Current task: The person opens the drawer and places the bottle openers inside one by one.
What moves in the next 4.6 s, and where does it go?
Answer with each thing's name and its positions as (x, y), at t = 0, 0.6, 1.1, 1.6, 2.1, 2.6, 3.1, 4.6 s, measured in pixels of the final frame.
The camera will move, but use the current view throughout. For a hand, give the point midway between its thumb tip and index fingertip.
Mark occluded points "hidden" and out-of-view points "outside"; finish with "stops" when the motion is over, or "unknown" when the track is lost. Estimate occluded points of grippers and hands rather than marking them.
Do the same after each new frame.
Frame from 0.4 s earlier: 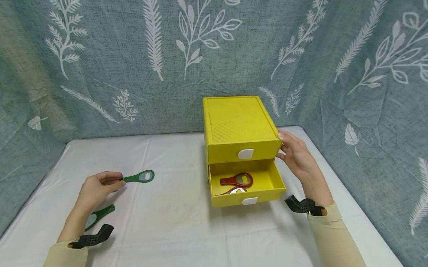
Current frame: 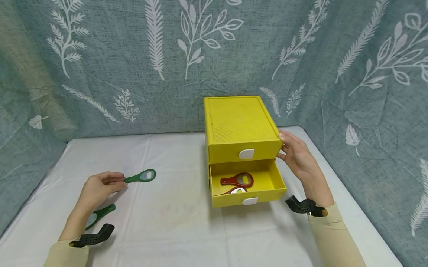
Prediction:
green bottle opener: (141, 177) (144, 176) (145, 176) (144, 175) (144, 174) (143, 173) (145, 170) (216, 180)
left hand: (122, 178) (126, 179) (128, 180) (126, 177) (126, 175) (125, 172) (127, 169) (190, 184)

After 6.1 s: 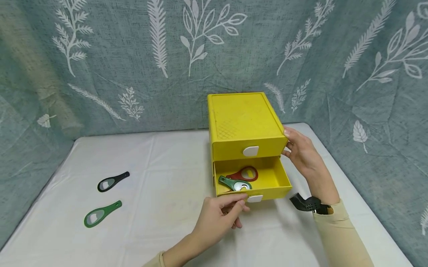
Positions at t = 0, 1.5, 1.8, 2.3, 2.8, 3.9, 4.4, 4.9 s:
yellow drawer with white handle: (252, 182) (250, 180) (251, 180) (251, 176) (248, 171) (247, 165) stops
left hand: (238, 197) (239, 196) (240, 193) (239, 188) (237, 178) (234, 169) (235, 178) (235, 179)

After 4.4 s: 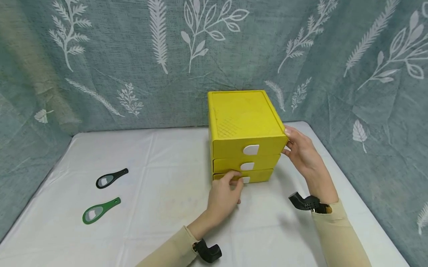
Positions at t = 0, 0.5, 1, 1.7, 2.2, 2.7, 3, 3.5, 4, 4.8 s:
yellow drawer with white handle: (245, 177) (245, 177) (244, 177) (244, 176) (245, 179) (246, 185) (247, 188) stops
left hand: (234, 176) (234, 177) (232, 177) (233, 176) (234, 183) (237, 194) (238, 199) (238, 204) (194, 204) (100, 189)

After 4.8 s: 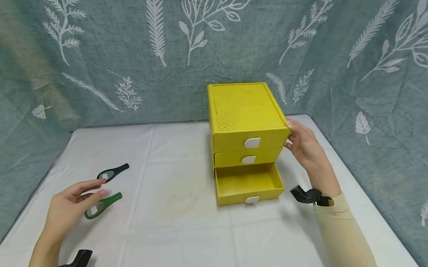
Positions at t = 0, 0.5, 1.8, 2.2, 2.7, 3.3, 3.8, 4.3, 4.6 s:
green bottle opener: (102, 205) (102, 205) (102, 204) (104, 205) (106, 204) (106, 203) (107, 202) (120, 192) (141, 186)
left hand: (100, 185) (94, 192) (97, 200) (100, 200) (101, 198) (102, 202) (103, 200) (114, 191) (135, 186)

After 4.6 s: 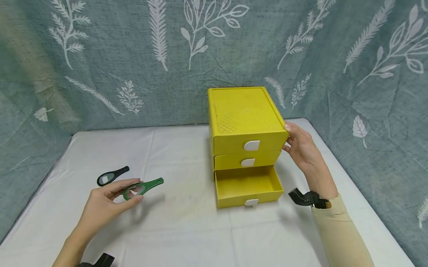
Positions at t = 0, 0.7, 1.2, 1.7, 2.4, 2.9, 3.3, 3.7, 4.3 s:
green bottle opener: (142, 188) (221, 182) (233, 179) (231, 193) stops
left hand: (135, 188) (212, 183) (224, 180) (215, 186) (124, 176) (96, 176) (100, 177) stops

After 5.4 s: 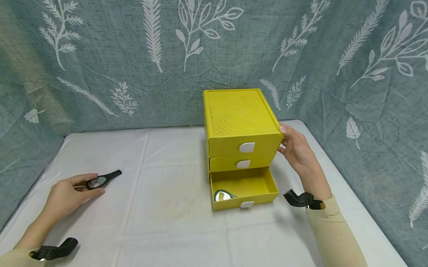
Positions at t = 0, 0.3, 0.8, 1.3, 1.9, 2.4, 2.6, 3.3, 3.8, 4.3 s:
black bottle opener: (104, 179) (104, 180) (135, 181) (178, 185) (220, 184) (225, 186) (236, 190) stops
left hand: (97, 181) (99, 181) (128, 183) (169, 187) (209, 185) (213, 182) (213, 182) (230, 200) (232, 203) (233, 205)

